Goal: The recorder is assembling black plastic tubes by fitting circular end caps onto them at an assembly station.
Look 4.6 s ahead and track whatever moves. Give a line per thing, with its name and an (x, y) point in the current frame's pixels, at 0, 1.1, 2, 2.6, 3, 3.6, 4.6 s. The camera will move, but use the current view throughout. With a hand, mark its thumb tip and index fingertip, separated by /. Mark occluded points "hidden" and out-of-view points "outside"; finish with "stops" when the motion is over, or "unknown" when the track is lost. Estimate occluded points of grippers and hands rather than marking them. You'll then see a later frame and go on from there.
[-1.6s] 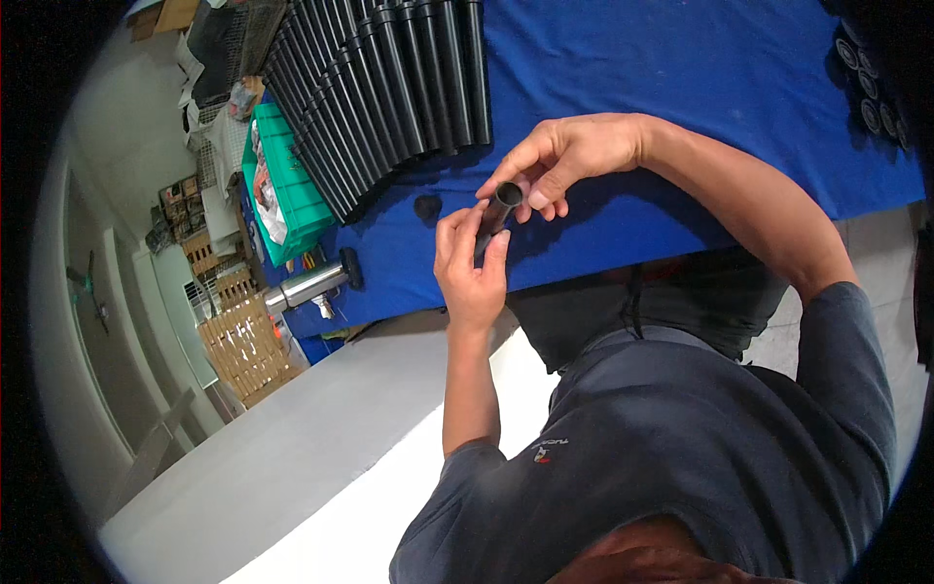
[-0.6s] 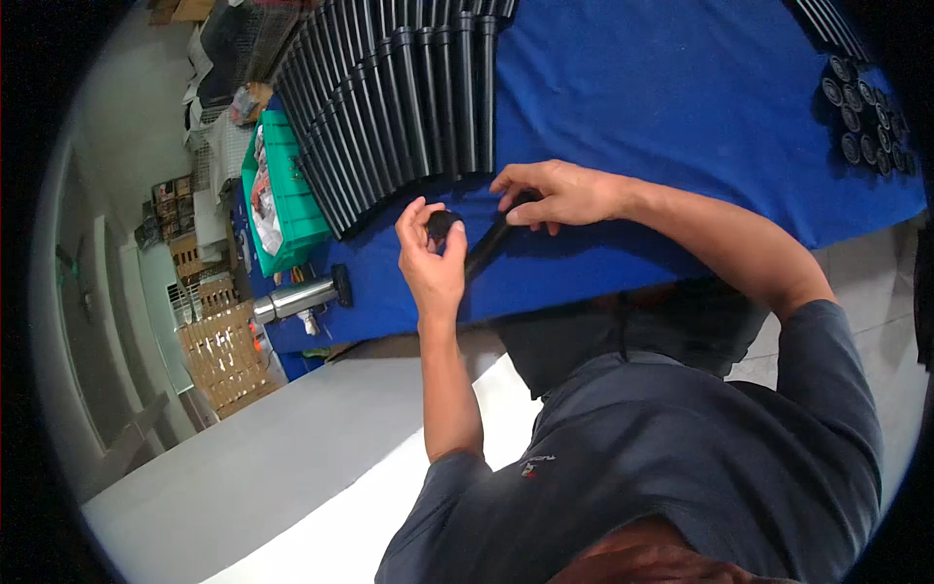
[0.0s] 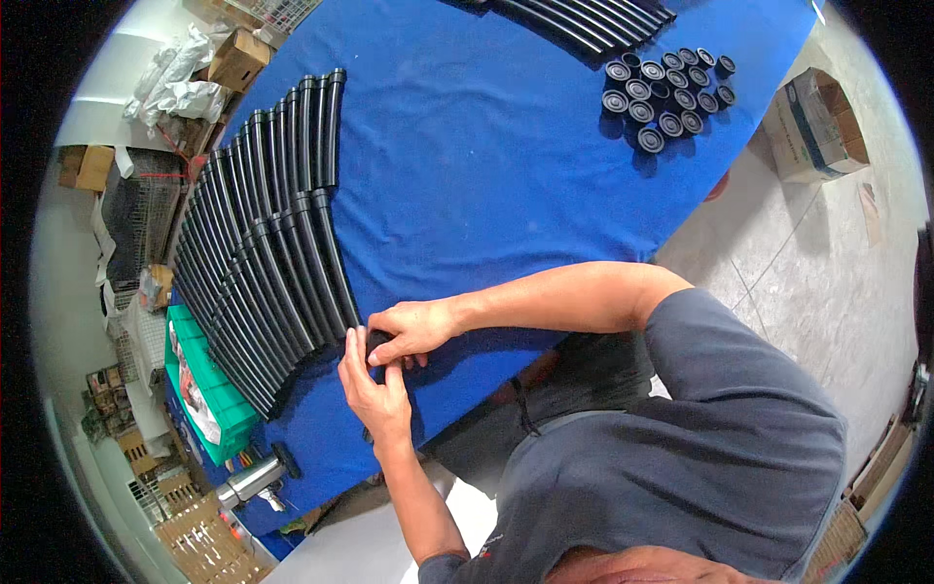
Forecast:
black plastic tube: (376, 383) (359, 397) (363, 395) (360, 384) (367, 381) stops
left hand: (392, 353)/(352, 330) (367, 395)/(358, 373) (381, 369)/(372, 352) (375, 364)/(370, 343) (368, 388)/(358, 374) (366, 390)/(359, 373) (359, 398)/(352, 378)
right hand: (369, 362)/(382, 349) (395, 347)/(378, 335) (404, 347)/(385, 332) (400, 340)/(383, 324) (400, 348)/(389, 332) (402, 351)/(390, 336) (403, 346)/(381, 328)

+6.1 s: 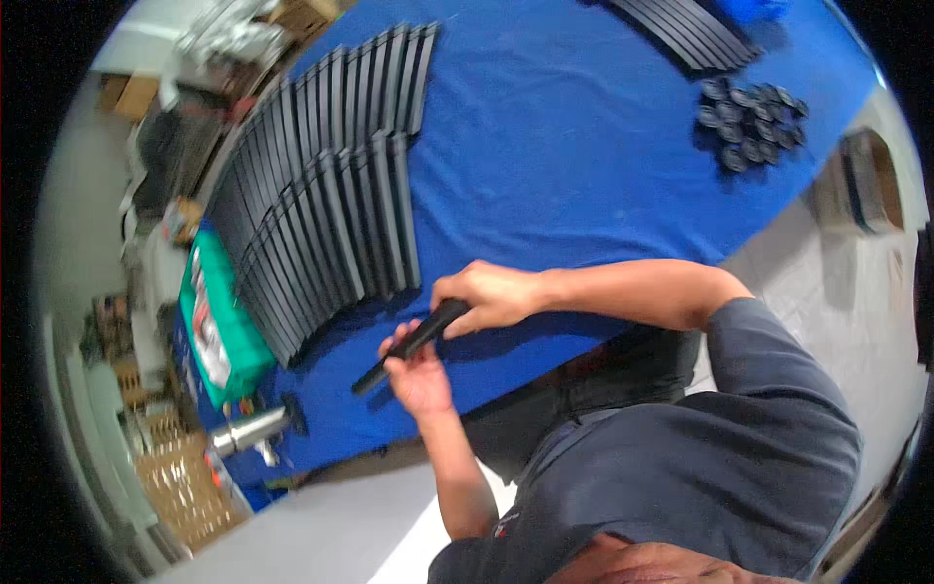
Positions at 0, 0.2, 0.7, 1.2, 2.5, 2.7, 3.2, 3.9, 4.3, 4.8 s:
black plastic tube: (410, 343) (406, 346) (404, 343) (406, 337) (411, 342) (410, 347) (403, 335) (424, 346) (425, 345) (436, 330)
black circular end cap: (455, 307) (449, 311) (448, 306) (454, 305) (469, 303) (467, 305) (452, 287) (445, 302) (444, 300) (453, 284)
left hand: (389, 366)/(385, 340) (393, 361)/(381, 339) (392, 358)/(386, 337) (391, 357)/(381, 329) (405, 353)/(393, 336) (407, 354)/(395, 337) (425, 347)/(431, 332) (424, 368)/(409, 347) (425, 367)/(413, 347) (441, 359)/(423, 334)
right hand: (453, 334)/(442, 310) (449, 334)/(429, 304) (450, 332)/(438, 309) (453, 333)/(446, 308) (467, 333)/(448, 307) (463, 327)/(449, 306) (443, 317)/(440, 301) (445, 336)/(434, 316) (449, 334)/(435, 314) (453, 321)/(447, 302)

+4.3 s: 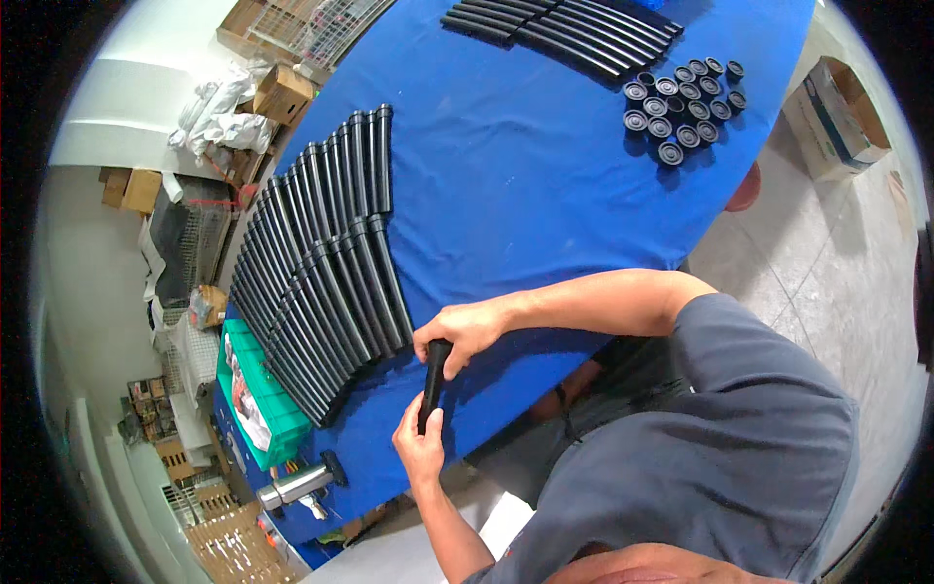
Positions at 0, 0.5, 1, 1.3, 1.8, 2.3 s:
black plastic tube: (432, 390) (439, 375) (435, 377) (432, 374) (254, 246) (297, 199)
black circular end cap: (439, 349) (445, 334) (442, 331) (440, 330) (243, 208) (283, 153)
left hand: (437, 409)/(425, 393) (449, 400)/(431, 381) (446, 399)/(428, 381) (440, 398)/(422, 381) (273, 262)/(256, 258) (291, 193)/(282, 192)
right hand: (448, 377)/(435, 362) (449, 366)/(444, 350) (442, 365)/(441, 347) (441, 364)/(434, 345) (444, 358)/(433, 344) (449, 361)/(442, 349)

